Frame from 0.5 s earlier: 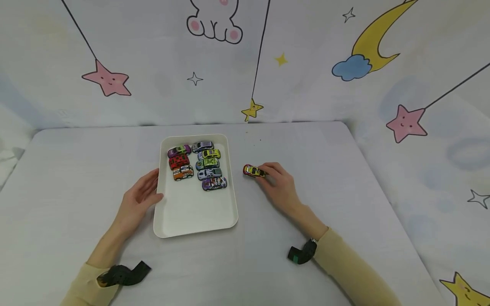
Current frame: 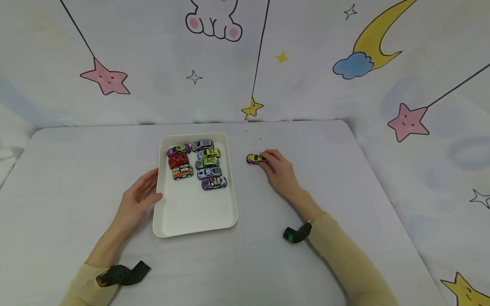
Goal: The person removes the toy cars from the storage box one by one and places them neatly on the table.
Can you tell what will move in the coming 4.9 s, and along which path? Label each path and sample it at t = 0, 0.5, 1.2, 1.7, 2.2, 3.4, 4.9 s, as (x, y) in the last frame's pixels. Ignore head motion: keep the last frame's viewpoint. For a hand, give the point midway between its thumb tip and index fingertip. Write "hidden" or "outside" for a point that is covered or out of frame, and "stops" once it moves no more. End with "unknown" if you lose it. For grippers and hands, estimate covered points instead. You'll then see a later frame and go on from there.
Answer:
yellow and red toy car: (257, 159) (257, 150) (257, 147) stops
right hand: (261, 159) (264, 148) (265, 145) (266, 146) (267, 146) (221, 182) (224, 180)

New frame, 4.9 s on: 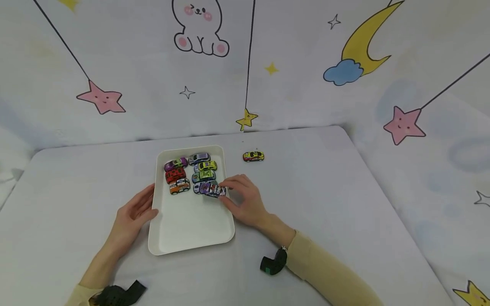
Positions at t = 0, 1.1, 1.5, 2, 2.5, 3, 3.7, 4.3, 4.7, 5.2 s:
purple and white toy car: (213, 190) (254, 165) stops
right hand: (220, 193) (261, 166) (262, 165) (263, 164) (255, 166) (208, 187) (205, 191) stops

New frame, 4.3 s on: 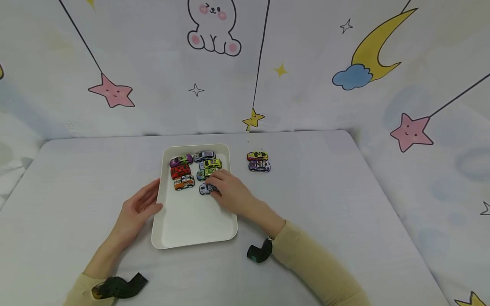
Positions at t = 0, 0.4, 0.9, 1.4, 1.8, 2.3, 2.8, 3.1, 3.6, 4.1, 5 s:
white and gray-blue toy car: (209, 189) (209, 189) (207, 189) (208, 175) (235, 171) (253, 172) (256, 175) stops
right hand: (208, 188) (208, 188) (207, 189) (216, 177) (237, 171) (254, 173) (258, 174) (259, 174) (262, 175) (259, 172) (212, 174)

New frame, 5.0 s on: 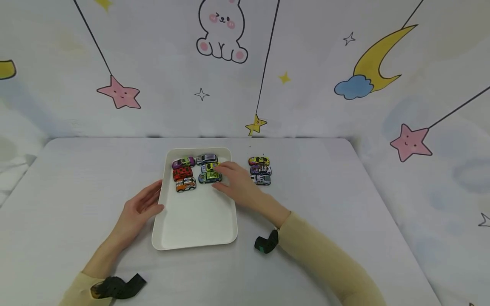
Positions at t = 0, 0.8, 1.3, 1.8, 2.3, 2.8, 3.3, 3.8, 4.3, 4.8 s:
green and blue toy car: (211, 178) (211, 179) (210, 180) (214, 171) (244, 166) (274, 161) (280, 160) stops
right hand: (214, 177) (213, 179) (213, 179) (219, 172) (249, 167) (280, 161) (286, 159) stops

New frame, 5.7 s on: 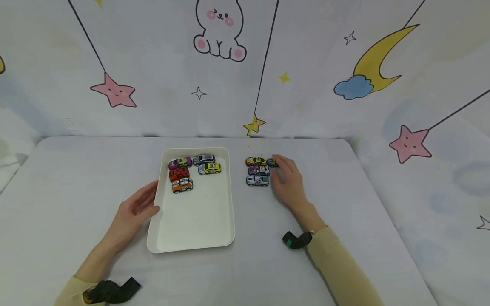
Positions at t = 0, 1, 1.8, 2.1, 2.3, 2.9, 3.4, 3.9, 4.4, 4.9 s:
lime yellow and white toy car: (210, 168) (210, 168) (209, 171) (210, 172) (209, 173) (209, 174) (210, 168) (228, 167) (249, 170) (265, 170)
right hand: (274, 164) (224, 180) (212, 171) (212, 171) (212, 171) (211, 172) (214, 167) (236, 165) (257, 168) (273, 169)

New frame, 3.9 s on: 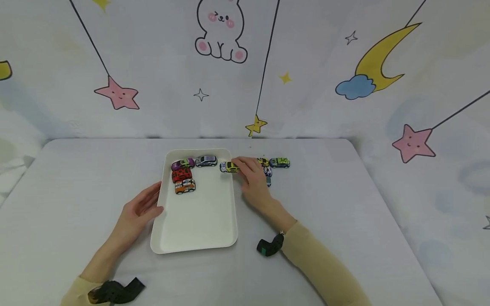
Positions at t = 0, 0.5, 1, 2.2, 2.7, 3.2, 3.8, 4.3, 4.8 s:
lime yellow and white toy car: (230, 167) (251, 170) (267, 170) (282, 172) stops
right hand: (238, 166) (259, 168) (275, 169) (288, 171) (288, 172) (288, 172) (283, 167) (228, 170) (211, 161)

